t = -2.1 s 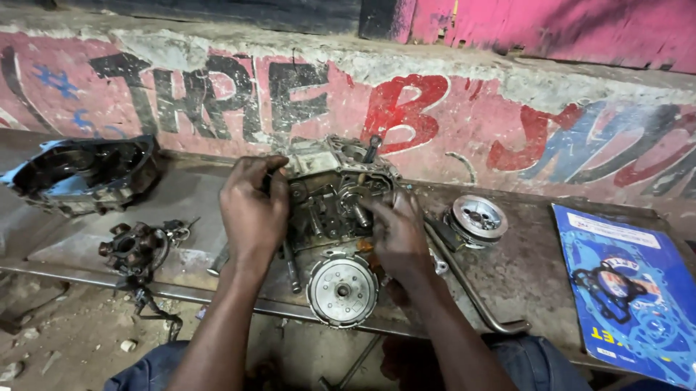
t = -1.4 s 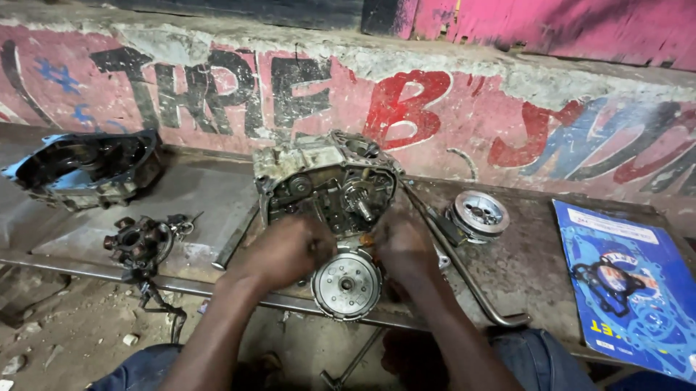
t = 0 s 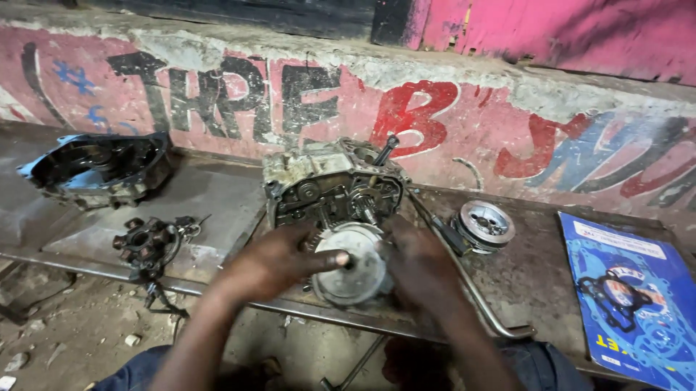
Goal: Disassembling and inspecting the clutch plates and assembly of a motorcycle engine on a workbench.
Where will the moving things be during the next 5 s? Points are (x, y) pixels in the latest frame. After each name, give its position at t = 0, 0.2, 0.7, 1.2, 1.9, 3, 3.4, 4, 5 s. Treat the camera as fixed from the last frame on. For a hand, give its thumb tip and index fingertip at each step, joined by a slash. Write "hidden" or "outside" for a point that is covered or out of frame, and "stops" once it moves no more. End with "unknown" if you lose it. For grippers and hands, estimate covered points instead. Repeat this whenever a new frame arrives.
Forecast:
silver clutch basket with gear ring: (349, 262) (339, 256) (331, 247) (338, 249) (339, 246) (343, 246) (335, 233) (328, 229) (327, 222)
left hand: (350, 256)/(325, 250) (333, 262)/(312, 234) (329, 253)/(315, 229) (337, 256)/(325, 230) (330, 254)/(323, 224) (326, 258)/(320, 227) (325, 239)/(314, 217) (312, 235)/(286, 217) (304, 223)/(300, 220)
right hand: (380, 246)/(382, 233) (370, 241)/(373, 230) (359, 243)/(366, 247) (365, 241)/(370, 245) (359, 241)/(363, 247) (338, 245)/(360, 251) (345, 232)/(361, 246) (328, 238)/(351, 242) (338, 247)/(333, 259)

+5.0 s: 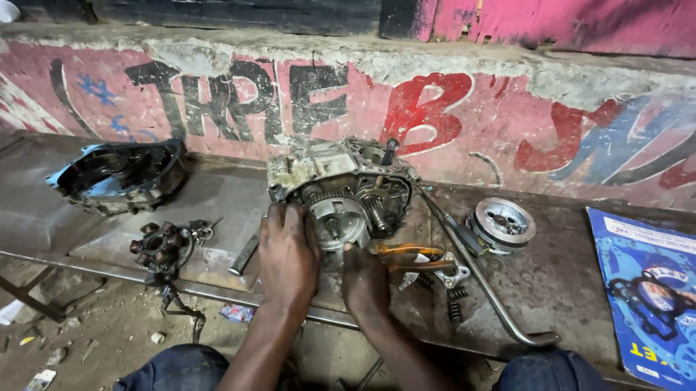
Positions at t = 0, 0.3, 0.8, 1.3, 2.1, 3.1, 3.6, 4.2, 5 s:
left hand: (310, 225)/(305, 221) (305, 241)/(296, 229) (310, 234)/(303, 227) (323, 224)/(304, 222) (311, 252)/(298, 248) (313, 269)/(300, 276) (273, 211)/(268, 224) (265, 205)/(270, 213) (256, 192)/(258, 200)
right hand: (348, 248)/(343, 260) (360, 241)/(353, 265) (359, 241)/(356, 257) (354, 222)/(371, 209) (363, 204)/(359, 204) (369, 205)/(360, 193) (312, 247)/(302, 213) (319, 256)/(337, 204) (329, 240)/(348, 200)

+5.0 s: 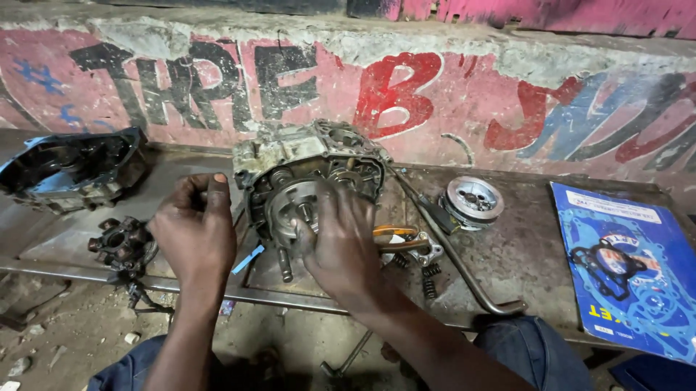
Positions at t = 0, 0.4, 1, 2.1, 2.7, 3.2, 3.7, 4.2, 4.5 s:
left hand: (219, 180)/(223, 188) (210, 179)/(220, 186) (210, 180)/(221, 188) (237, 171)/(225, 164) (246, 177)/(235, 164) (245, 177)/(233, 165) (243, 178)/(228, 158) (246, 177)/(234, 165) (249, 180)/(236, 167)
right hand: (300, 226)/(318, 183) (246, 268)/(245, 239) (284, 238)/(291, 189) (306, 232)/(310, 194) (308, 227)/(322, 189) (276, 243)/(284, 193) (227, 318)/(238, 307) (308, 242)/(312, 240) (333, 205)/(336, 195)

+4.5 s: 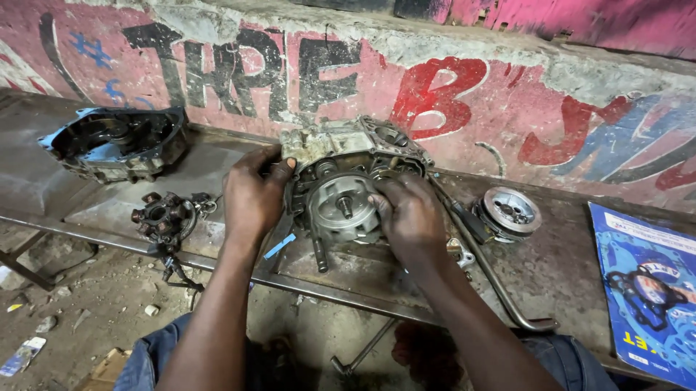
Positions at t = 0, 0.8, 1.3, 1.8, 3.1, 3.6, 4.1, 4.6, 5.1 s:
left hand: (300, 169)/(287, 156) (318, 240)/(305, 240) (319, 236)/(312, 241) (319, 231)/(313, 238) (313, 250)/(285, 185) (318, 250)/(284, 182) (328, 246)/(284, 183) (333, 229)/(283, 190) (332, 227)/(283, 189)
right hand: (377, 202)/(380, 193) (369, 196)/(368, 193) (373, 198)/(370, 194) (369, 203)/(368, 198) (345, 212)/(353, 228) stops

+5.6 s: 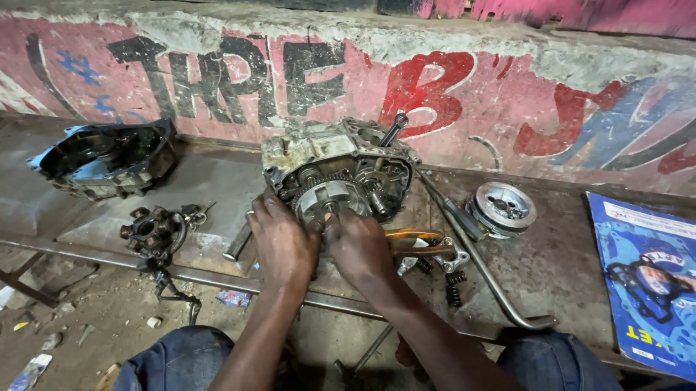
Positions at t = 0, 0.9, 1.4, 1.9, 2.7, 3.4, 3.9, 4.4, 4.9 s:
silver clutch hub plate with holes: (506, 204) (506, 204) (506, 204) (506, 204) (506, 204) (500, 207) (498, 194) (524, 172) (465, 190)
stack of clutch plates: (499, 220) (499, 220) (499, 220) (499, 220) (499, 220) (492, 224) (493, 216) (497, 188) (458, 223)
left hand: (323, 227)/(268, 194) (316, 230)/(268, 194) (318, 233)/(270, 195) (318, 230)/(270, 194) (324, 217)/(270, 176) (447, 218)/(458, 204) (488, 220)/(482, 199) (472, 174)/(457, 191) (455, 169)/(465, 176)
right hand: (327, 223)/(339, 241) (329, 212)/(338, 232) (326, 220)/(336, 234) (328, 215)/(341, 233) (348, 224)/(343, 215) (518, 199)/(522, 202) (496, 191)/(517, 200) (522, 166)/(515, 170) (503, 172)/(512, 147)

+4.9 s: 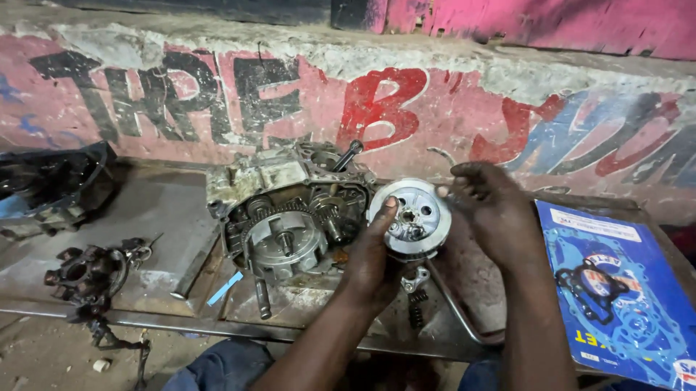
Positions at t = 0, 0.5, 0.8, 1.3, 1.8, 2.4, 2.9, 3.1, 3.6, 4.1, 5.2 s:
silver clutch hub plate with holes: (410, 216) (391, 222) (387, 218) (389, 220) (396, 237) (397, 236) (403, 231) (411, 214) (480, 219) (453, 262) (457, 278)
stack of clutch plates: (409, 245) (392, 252) (393, 253) (395, 252) (395, 264) (395, 262) (399, 263) (397, 249) (398, 244) (398, 248) (408, 236)
left hand: (400, 195)/(413, 198) (393, 188)/(384, 204) (389, 203)/(391, 214) (402, 188)/(394, 217) (398, 207)/(388, 229) (398, 204)/(395, 227) (369, 187)/(406, 213) (367, 191)/(397, 218) (383, 197)/(399, 223) (371, 196)/(405, 221) (385, 216)/(406, 208)
right hand: (447, 195)/(455, 169) (408, 240)/(395, 228) (389, 234)/(385, 223) (398, 233)/(385, 221) (461, 244)/(466, 243) (470, 218)/(465, 217) (406, 216)/(416, 208) (418, 201)/(421, 198) (497, 201)/(496, 204) (451, 248)/(442, 240) (410, 216)/(416, 219)

